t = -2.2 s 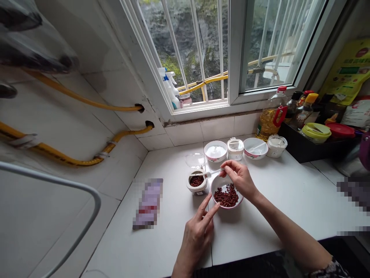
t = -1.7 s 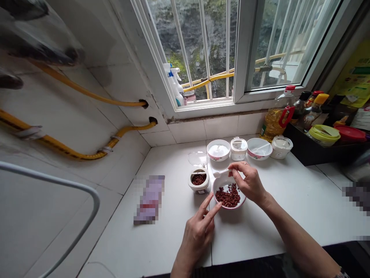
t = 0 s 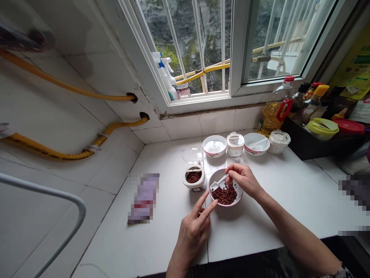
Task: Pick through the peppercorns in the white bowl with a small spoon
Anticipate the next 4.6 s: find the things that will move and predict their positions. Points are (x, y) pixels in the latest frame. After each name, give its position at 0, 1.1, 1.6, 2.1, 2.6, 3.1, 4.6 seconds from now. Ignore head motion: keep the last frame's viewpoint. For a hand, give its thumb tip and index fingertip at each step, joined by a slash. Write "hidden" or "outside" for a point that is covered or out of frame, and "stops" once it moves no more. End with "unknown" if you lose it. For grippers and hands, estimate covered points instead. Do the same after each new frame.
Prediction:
small white plastic spoon: (220, 181) (215, 172) (221, 181) (222, 181) (220, 181) (216, 176) (222, 181)

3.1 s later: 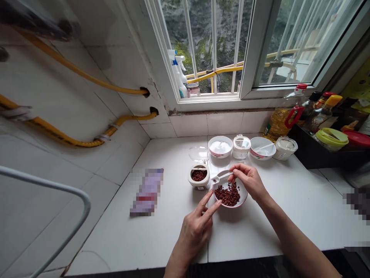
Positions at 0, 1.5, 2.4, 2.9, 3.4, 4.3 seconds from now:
small white plastic spoon: (222, 177) (226, 183) (226, 183) (227, 182) (227, 182) (209, 172)
right hand: (230, 169)/(229, 171) (236, 175)/(232, 180) (235, 174)/(233, 176) (236, 174)/(233, 177) (236, 173)/(233, 177) (222, 175)/(214, 177)

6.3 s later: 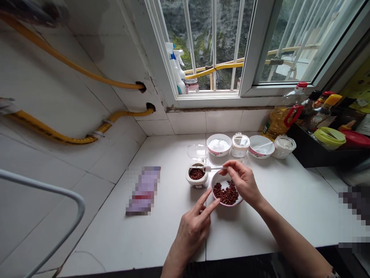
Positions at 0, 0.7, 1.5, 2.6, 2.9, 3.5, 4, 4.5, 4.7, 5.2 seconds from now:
small white plastic spoon: (214, 168) (228, 179) (226, 178) stops
right hand: (226, 167)/(222, 168) (235, 172)/(230, 176) (235, 171)/(231, 175) (234, 173)/(230, 177) (232, 175)/(229, 179) (234, 173)/(231, 177) (234, 172)/(231, 176) stops

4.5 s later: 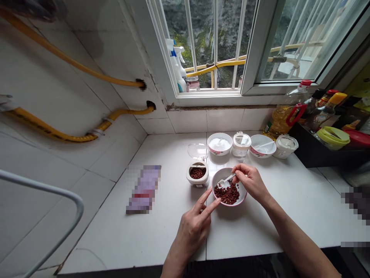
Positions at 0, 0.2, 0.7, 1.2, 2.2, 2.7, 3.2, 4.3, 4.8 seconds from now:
small white plastic spoon: (227, 179) (228, 180) (226, 179) (212, 165) (228, 177) (226, 177) (226, 178) (216, 166) (227, 179)
right hand: (235, 172)/(233, 175) (236, 172)/(233, 174) (236, 170)/(233, 173) (225, 164)/(222, 164) (233, 174)/(228, 178) (236, 169)/(234, 172) (234, 170)/(232, 174) (231, 168)/(225, 168) (233, 175)/(229, 180)

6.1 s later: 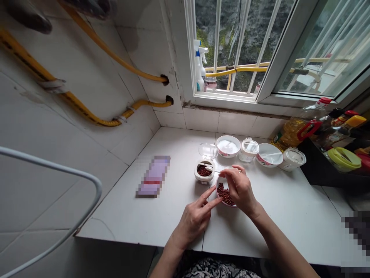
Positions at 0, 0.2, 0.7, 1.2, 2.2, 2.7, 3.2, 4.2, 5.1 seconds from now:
small white plastic spoon: (215, 171) (226, 169) (228, 181) (230, 181) (232, 180) (230, 181) (231, 177) (230, 183) (230, 179)
right hand: (227, 175)/(219, 176) (239, 171)/(233, 171) (235, 177)/(231, 180) (240, 174)/(237, 177) (241, 174)/(237, 177) (240, 174)/(237, 177) (240, 169)/(238, 173) (237, 177)/(232, 180) (239, 173)/(238, 175)

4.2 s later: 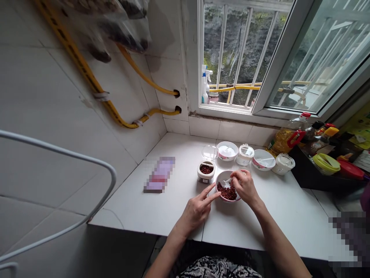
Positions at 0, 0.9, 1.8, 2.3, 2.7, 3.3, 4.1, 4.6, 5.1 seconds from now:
small white plastic spoon: (228, 181) (228, 177) (225, 168) (226, 180) (227, 179) (224, 171) (231, 178) stops
right hand: (234, 177)/(229, 179) (236, 172)/(235, 174) (236, 170)/(231, 170) (233, 177)/(229, 179) (236, 173)/(233, 175) (232, 168)/(231, 170) (238, 174)/(233, 177) stops

